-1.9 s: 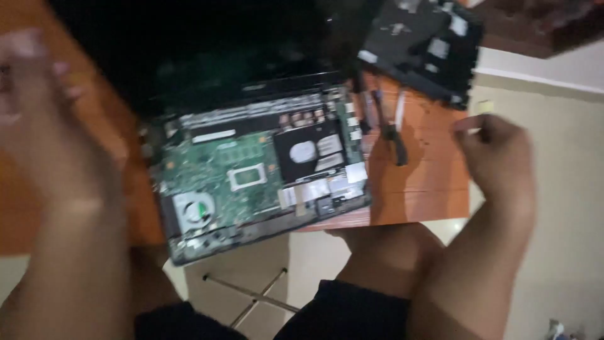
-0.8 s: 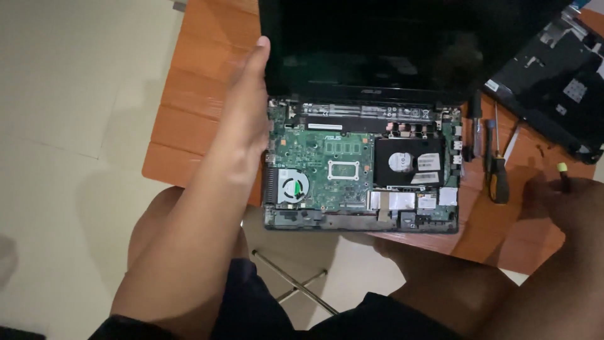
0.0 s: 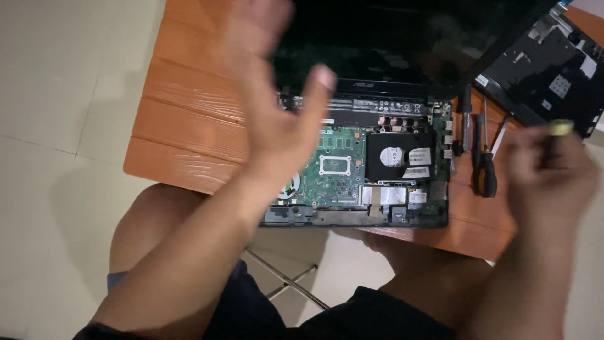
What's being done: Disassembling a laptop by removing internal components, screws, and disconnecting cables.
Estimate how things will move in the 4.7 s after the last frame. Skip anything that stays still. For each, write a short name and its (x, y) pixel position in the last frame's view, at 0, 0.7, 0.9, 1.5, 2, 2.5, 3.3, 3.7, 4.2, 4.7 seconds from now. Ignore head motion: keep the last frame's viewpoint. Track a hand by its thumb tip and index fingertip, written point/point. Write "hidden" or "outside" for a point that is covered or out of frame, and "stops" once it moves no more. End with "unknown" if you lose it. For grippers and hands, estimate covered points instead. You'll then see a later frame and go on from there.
black precision screwdriver with yellow cap: (553, 144) (408, 169) (419, 170) (421, 171) (405, 165) (367, 185) (357, 190) (360, 191) (371, 182) (367, 180)
left hand: (324, 70)/(282, 15) (384, 152)/(382, 148) (382, 151)/(384, 149) (384, 149)/(387, 150) (377, 146)/(379, 150) (362, 144)/(365, 141) (361, 152)/(364, 147) (361, 156)/(363, 149) stops
right hand: (526, 145)/(518, 138) (393, 153)/(388, 148) (392, 150)/(387, 146) (391, 152)/(389, 146) (387, 170)/(386, 164) (367, 197)/(364, 185) (360, 202)/(366, 200) (364, 199)/(363, 196) (369, 192)/(369, 188) (367, 193)/(366, 188)

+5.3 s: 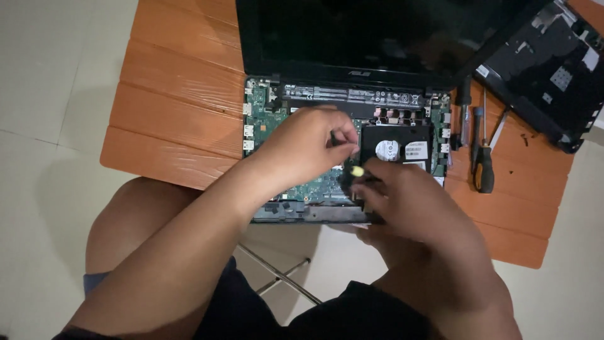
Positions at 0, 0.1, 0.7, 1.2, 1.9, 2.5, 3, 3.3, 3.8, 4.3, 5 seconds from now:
black precision screwdriver with yellow cap: (365, 175) (389, 172) (468, 154) (447, 160) (393, 184) (392, 186) (390, 198) (390, 198) (387, 190) (383, 194) (379, 194)
left hand: (349, 150)/(353, 143) (344, 154)/(350, 147) (352, 192)/(362, 121) (352, 193)/(364, 119) (342, 174)/(360, 120) (340, 174)/(360, 118) (343, 175)/(360, 119) (343, 173)/(360, 120) (391, 204)/(402, 186) (383, 204)/(392, 195) (382, 204)/(391, 197)
right hand: (362, 192)/(362, 186) (378, 189)/(373, 188) (462, 153)/(442, 176) (462, 146)/(425, 166) (386, 183)/(372, 186) (380, 189)/(364, 188) (376, 200)/(359, 195) (375, 200)/(361, 196) (366, 218)/(384, 193) (365, 199)/(374, 189) (369, 203)/(377, 193)

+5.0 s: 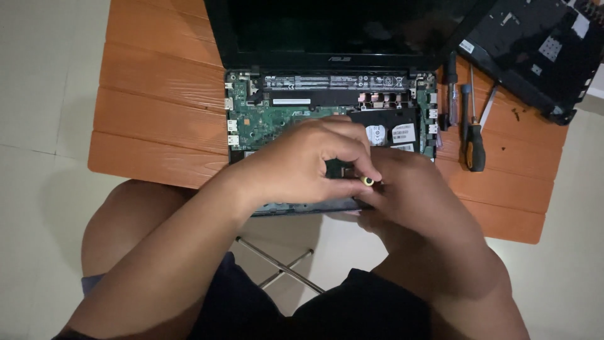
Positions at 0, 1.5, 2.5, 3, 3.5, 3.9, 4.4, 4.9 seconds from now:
black precision screwdriver with yellow cap: (366, 180) (366, 181) (367, 180) (369, 181) (379, 157) (398, 120) (380, 132) (384, 133)
left hand: (368, 190)/(375, 182) (367, 190)/(369, 182) (367, 191)/(375, 180) (370, 192)/(378, 181) (373, 185)/(393, 148) (191, 112)/(184, 66) outside/(81, 333) outside
right hand: (360, 190)/(367, 180) (353, 188)/(364, 184) (352, 189)/(360, 180) (355, 186)/(359, 181) (362, 174)/(362, 165) (391, 129)/(398, 144) (378, 144)/(382, 144) (379, 146)/(384, 150)

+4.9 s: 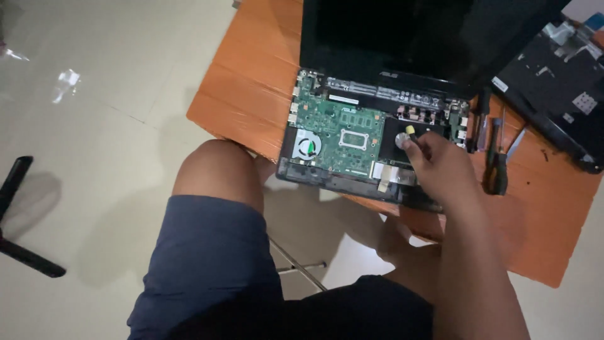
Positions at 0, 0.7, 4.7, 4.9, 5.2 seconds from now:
black precision screwdriver with yellow cap: (414, 138) (415, 140) (370, 79) (367, 63) (353, 65)
left hand: (110, 335)/(115, 316) (126, 318)/(137, 300) (350, 94)/(359, 94) (348, 83)/(360, 83) (337, 80)/(349, 87)

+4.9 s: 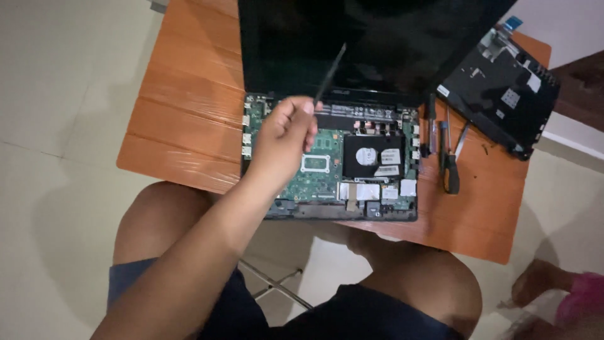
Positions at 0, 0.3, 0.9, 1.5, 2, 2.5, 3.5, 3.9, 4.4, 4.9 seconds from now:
black precision screwdriver with yellow cap: (324, 85) (308, 87) (335, 92) (331, 84) (374, 144) (379, 150) (376, 146) (375, 144) (335, 169) (306, 179)
tiny black screw: (475, 177) (475, 177) hidden hidden (366, 158) (357, 156) (355, 154) hidden hidden hidden
left hand: (307, 107)/(319, 106) (295, 106)/(308, 110) (311, 111)/(320, 114) (325, 111)/(325, 99) (359, 158)/(364, 150) (354, 153)/(358, 150) (350, 150)/(357, 155) (352, 153)/(355, 158) (273, 75)/(274, 96) (236, 63)/(243, 52)
right hand: (569, 184)/(559, 185) (517, 188)/(513, 185) (486, 179)/(479, 195) (435, 157)/(432, 163) (375, 150)/(379, 148) (358, 156)/(362, 153) (358, 152)/(358, 146) (359, 158)/(363, 152) (329, 192)/(326, 187) (303, 200)/(303, 195)

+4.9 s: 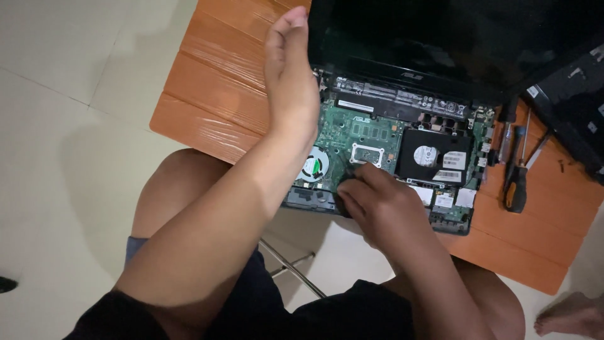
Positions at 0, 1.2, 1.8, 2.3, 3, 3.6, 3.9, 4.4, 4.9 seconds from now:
black precision screwdriver with yellow cap: (349, 172) (519, 190) (449, 178) (377, 189) (377, 193) hidden hidden hidden hidden
left hand: (296, 25)/(303, 13) (307, 34)/(302, 13) (331, 42)/(311, 6) (426, 177)/(408, 171) (416, 198)/(397, 188) (386, 206)/(383, 194) (384, 204)/(384, 196) stops
right hand: (343, 194)/(343, 189) (511, 173)/(518, 164) (428, 185)/(422, 172) (363, 197)/(358, 184) (357, 199)/(362, 191) stops

